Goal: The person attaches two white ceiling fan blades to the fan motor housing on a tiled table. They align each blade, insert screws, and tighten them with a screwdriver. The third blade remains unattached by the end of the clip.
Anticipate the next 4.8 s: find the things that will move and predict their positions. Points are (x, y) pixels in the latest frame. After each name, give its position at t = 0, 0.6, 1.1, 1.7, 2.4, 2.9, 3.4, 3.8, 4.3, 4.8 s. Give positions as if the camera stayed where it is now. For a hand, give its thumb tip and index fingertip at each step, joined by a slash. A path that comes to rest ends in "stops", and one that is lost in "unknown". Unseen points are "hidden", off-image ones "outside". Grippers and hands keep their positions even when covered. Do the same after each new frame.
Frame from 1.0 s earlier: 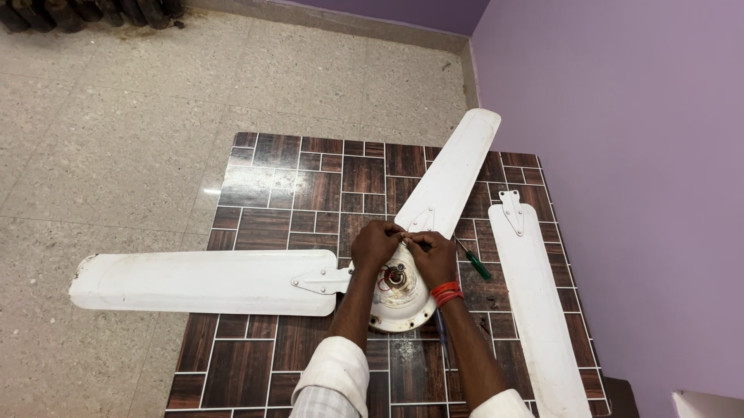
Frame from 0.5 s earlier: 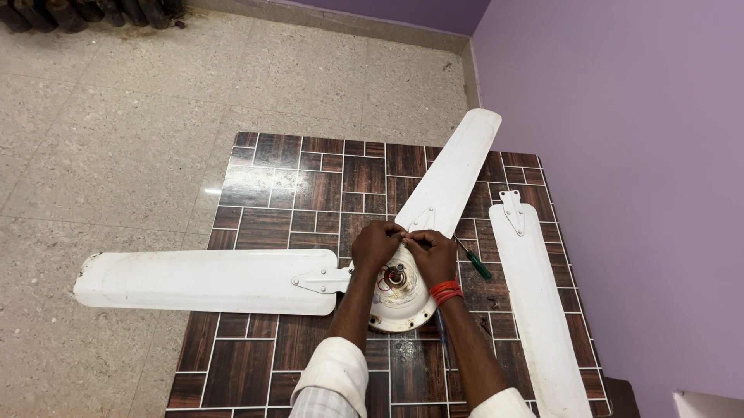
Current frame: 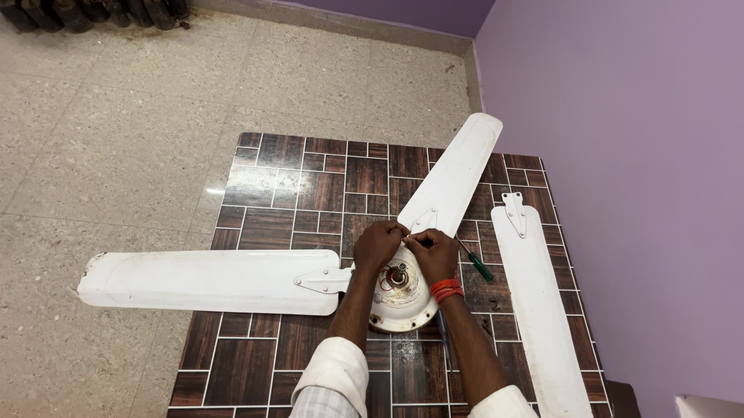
small metal screw: (407, 238) (409, 238) (408, 237) (408, 238) (407, 237) (435, 227) (494, 275) hidden hidden hidden
right hand: (408, 239)/(413, 239) (411, 238)/(413, 236) (413, 241)/(412, 239) (411, 242)/(414, 240) (409, 241)/(414, 239) (442, 227)/(441, 222) (491, 277)/(491, 272) (483, 294)/(477, 283) (494, 299)/(498, 292) (492, 296)/(495, 293)

